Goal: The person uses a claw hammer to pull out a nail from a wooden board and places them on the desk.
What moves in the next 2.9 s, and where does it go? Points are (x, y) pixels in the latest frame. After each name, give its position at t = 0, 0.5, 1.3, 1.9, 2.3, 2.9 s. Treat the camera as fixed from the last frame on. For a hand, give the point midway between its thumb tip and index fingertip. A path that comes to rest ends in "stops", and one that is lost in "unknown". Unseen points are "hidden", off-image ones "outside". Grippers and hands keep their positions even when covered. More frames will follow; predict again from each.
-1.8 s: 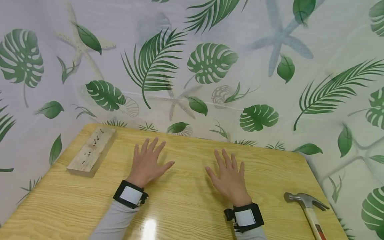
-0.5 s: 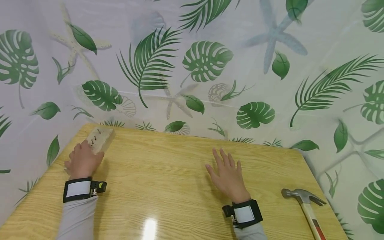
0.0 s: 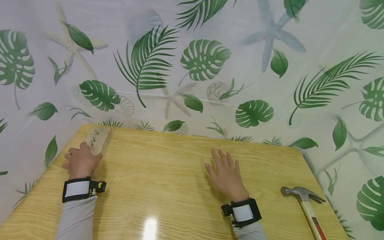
wooden board: (94, 147) (109, 161) (146, 170) (171, 177) (190, 180) (196, 181)
small dark nail: (92, 143) (107, 154) (146, 162) (169, 166) (186, 170) (192, 170)
small dark nail: (94, 139) (108, 149) (146, 156) (169, 161) (184, 164) (190, 166)
small dark nail: (97, 132) (109, 141) (146, 149) (169, 154) (183, 157) (188, 158)
left hand: (107, 148) (119, 155) (153, 158) (175, 161) (187, 164) (191, 164)
right hand: (214, 154) (217, 151) (220, 151) (222, 150) (223, 150) (226, 149)

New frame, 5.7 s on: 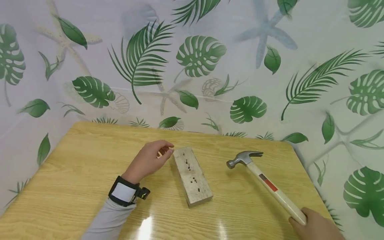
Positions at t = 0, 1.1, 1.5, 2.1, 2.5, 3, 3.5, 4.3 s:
claw hammer: (268, 183) (174, 156) (168, 159) (178, 152) (188, 156) (203, 164) (223, 171) (200, 140)
left hand: (182, 147) (191, 158) (180, 160) (179, 156) (189, 160) (202, 163) (184, 152) (184, 158)
right hand: (292, 215) (211, 166) (202, 163) (216, 129) (218, 136) (240, 140) (245, 138) (200, 100)

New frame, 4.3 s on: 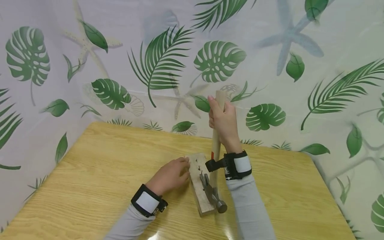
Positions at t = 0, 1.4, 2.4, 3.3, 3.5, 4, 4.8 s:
claw hammer: (216, 148) (235, 169) (266, 198) (268, 205) (267, 204) (265, 199) (263, 198)
small dark nail: (200, 172) (207, 169) (216, 178) (207, 167) (188, 152) (132, 151) (123, 158)
left hand: (196, 164) (196, 164) (211, 168) (212, 165) (194, 152) (143, 150) (134, 157)
right hand: (217, 106) (257, 138) (313, 187) (306, 181) (305, 179) (299, 173) (293, 170)

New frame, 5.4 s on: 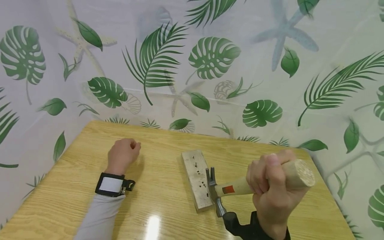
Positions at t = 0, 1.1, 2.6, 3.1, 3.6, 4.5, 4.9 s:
claw hammer: (244, 186) (209, 141) (202, 132) (212, 153) (229, 168) (244, 179) (242, 181)
small dark nail: (196, 164) (196, 164) hidden (196, 161) (204, 162) (204, 173) (201, 175)
left hand: (150, 147) (192, 161) (191, 161) (192, 162) (192, 163) (208, 171) (205, 172)
right hand: (267, 161) (207, 104) (201, 96) (221, 121) (253, 146) (277, 155) (276, 154)

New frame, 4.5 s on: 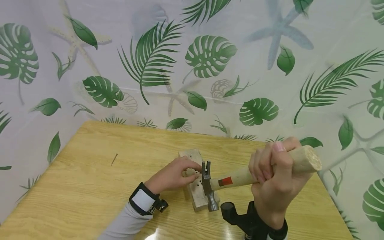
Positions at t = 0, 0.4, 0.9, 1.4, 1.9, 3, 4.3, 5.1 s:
claw hammer: (241, 177) (239, 178) (238, 178) (237, 181) (243, 179) (239, 179) (215, 151) (203, 127)
small dark nail: (202, 171) (198, 174) (198, 173) (187, 154) (134, 146) (120, 156) (118, 160) (118, 160)
left hand: (206, 170) (203, 171) (202, 171) (192, 152) (145, 147) (129, 157) (189, 159) (187, 158)
right hand: (274, 151) (273, 151) (270, 148) (266, 151) (267, 149) (261, 146) (225, 114) (201, 92)

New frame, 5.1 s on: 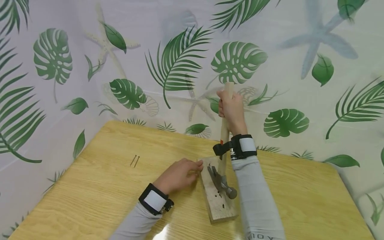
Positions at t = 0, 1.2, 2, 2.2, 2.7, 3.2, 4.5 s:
claw hammer: (225, 136) (223, 141) (241, 170) (248, 174) (262, 189) (265, 192) (264, 195)
small dark nail: (209, 165) (209, 162) (214, 161) (217, 162) (221, 181) (216, 182) (175, 145)
left hand: (205, 166) (206, 165) (206, 165) (207, 165) (216, 170) (221, 178) (182, 148)
right hand: (224, 99) (227, 103) (263, 147) (276, 156) (292, 165) (298, 167) (294, 166)

